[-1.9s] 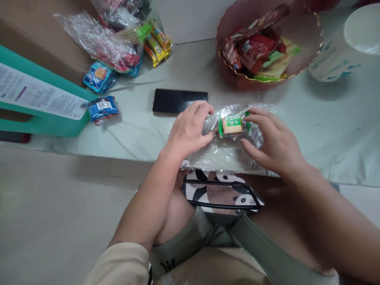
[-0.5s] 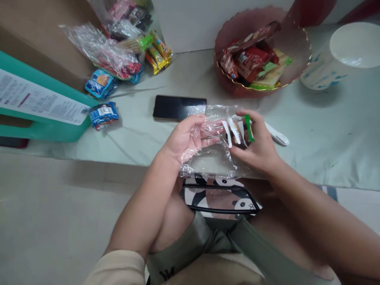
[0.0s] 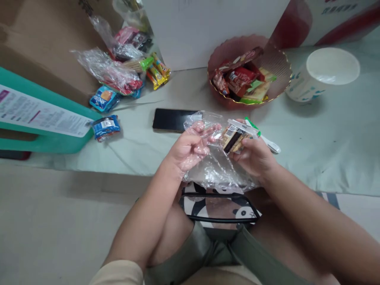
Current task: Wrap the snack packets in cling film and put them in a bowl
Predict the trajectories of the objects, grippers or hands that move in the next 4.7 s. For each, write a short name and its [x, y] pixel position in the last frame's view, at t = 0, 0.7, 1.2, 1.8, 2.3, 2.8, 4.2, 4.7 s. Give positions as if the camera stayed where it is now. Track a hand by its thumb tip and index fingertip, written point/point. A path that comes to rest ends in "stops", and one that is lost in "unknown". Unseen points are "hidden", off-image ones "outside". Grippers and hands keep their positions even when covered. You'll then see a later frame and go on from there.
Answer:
bunch of green and white snack packets: [237, 135] [313, 54] [271, 54] [267, 71] stops
clear cling film sheet: [214, 157] [216, 152] [211, 153] [203, 152] [209, 146] [222, 151] [224, 143] [228, 135]
left hand: [205, 148]/[198, 132] [197, 143]/[195, 129] [196, 142]/[194, 129] [195, 143]/[196, 129] [192, 127]/[190, 128] [193, 119]/[194, 124] [190, 110]/[187, 113] [194, 112]/[186, 115]
right hand: [236, 140]/[229, 122] [284, 74]/[313, 41] [284, 47]/[288, 44] [277, 113]/[282, 101] [239, 127]/[234, 131] [284, 116]/[283, 121] [273, 130]/[284, 119] [266, 130]/[277, 128]

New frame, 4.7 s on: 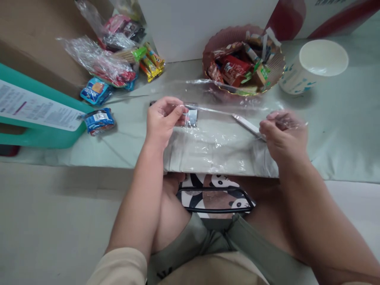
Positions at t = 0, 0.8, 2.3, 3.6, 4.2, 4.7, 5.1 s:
clear cling film sheet: [223, 127] [227, 122] [211, 138] [237, 147] [226, 144] [225, 138] [228, 127]
left hand: [188, 104]/[181, 107] [191, 109]/[184, 113] [188, 128]/[191, 106] [224, 130]/[219, 124] [205, 129]/[210, 126] [202, 126]/[205, 115] [220, 134]/[222, 126]
right hand: [258, 121]/[269, 119] [268, 111]/[277, 113] [291, 116]/[298, 108] [242, 127]/[244, 123] [241, 126]/[247, 125] [233, 130]/[244, 110] [237, 127]/[244, 108]

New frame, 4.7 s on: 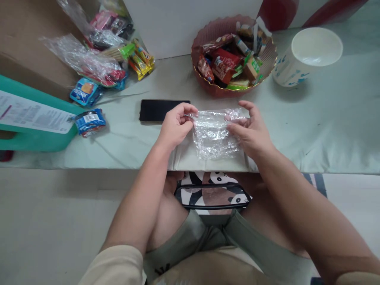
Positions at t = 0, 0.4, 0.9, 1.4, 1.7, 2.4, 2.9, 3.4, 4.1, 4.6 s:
clear cling film sheet: [217, 135] [219, 123] [213, 121] [221, 109] [216, 107] [219, 104] [224, 115] [227, 124] [217, 127] [215, 130]
left hand: [193, 124]/[196, 112] [211, 131]/[213, 123] [198, 119]/[203, 115] [203, 107]/[209, 102] [199, 107]/[203, 104] [204, 108]/[206, 101] [209, 116]/[215, 110] [211, 115]/[211, 112] [201, 128]/[208, 116] [201, 126]/[210, 115]
right hand: [224, 127]/[235, 105] [227, 123]/[235, 104] [222, 127]/[225, 124] [221, 133]/[227, 124] [224, 131]/[231, 112] [236, 121]/[233, 126] [229, 122]/[232, 116] [238, 117]/[237, 116] [224, 138]/[231, 111] [219, 145]/[218, 148]

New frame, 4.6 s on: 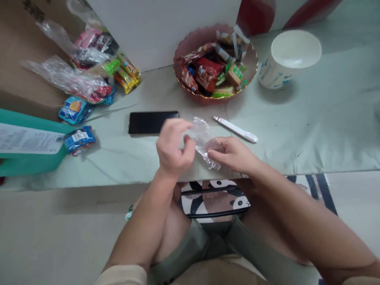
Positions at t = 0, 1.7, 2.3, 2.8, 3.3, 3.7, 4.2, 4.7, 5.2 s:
bunch of yellow snack bars: [127, 74] [127, 74] [129, 79] [133, 73] [194, 124] [173, 118] [185, 122] [160, 113] [211, 137]
clear cling film sheet: hidden hidden [123, 81] [123, 76] [191, 123] [173, 119] [184, 124] [160, 115] [209, 138]
white utility knife: [236, 130] [236, 130] [236, 130] [236, 130] [236, 130] [232, 131] [196, 132] [211, 135] [236, 120]
left hand: [189, 138]/[195, 127] [187, 121]/[189, 129] [128, 109]/[137, 126] [126, 108]/[130, 119] [186, 120]/[184, 110] [168, 115]/[167, 105] [180, 119]/[171, 108] [143, 107]/[150, 107] [202, 136]/[190, 126]

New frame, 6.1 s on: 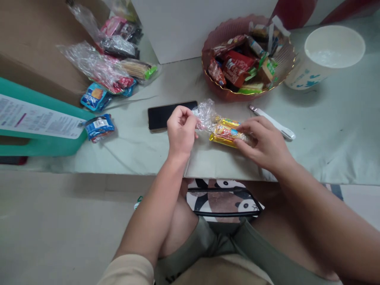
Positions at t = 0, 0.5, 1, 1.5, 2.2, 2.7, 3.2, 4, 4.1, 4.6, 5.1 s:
bunch of yellow snack bars: [230, 133] [228, 133] [225, 131] [224, 127] [227, 122] [225, 126] [227, 142] [227, 142] [227, 142] [218, 140] [217, 140]
clear cling film sheet: [209, 120] [206, 124] [202, 123] [220, 125] [223, 121] [220, 130] [224, 155] [223, 159] [222, 158] [198, 144] [207, 148]
left hand: [195, 117]/[191, 119] [197, 117]/[194, 121] [192, 116]/[189, 118] [188, 115]/[186, 117] [197, 121]/[194, 114] [195, 142]/[196, 149] [198, 158]/[186, 169] [193, 138]/[194, 143] [189, 128]/[190, 137] [165, 98]/[167, 116] [192, 139]/[188, 142]
right hand: [236, 140]/[235, 133] [235, 140]/[233, 138] [234, 144]/[228, 132] [259, 123]/[263, 123] [255, 127]/[258, 108] [264, 139]/[259, 143] unknown

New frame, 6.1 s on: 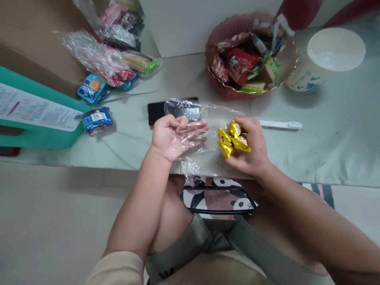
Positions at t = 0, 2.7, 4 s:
bunch of yellow snack bars: [235, 139] [252, 53] [252, 53]
clear cling film sheet: [199, 139] [194, 155] [222, 148]
left hand: [180, 124]/[175, 131] [167, 143]/[168, 146] [187, 97]/[184, 111]

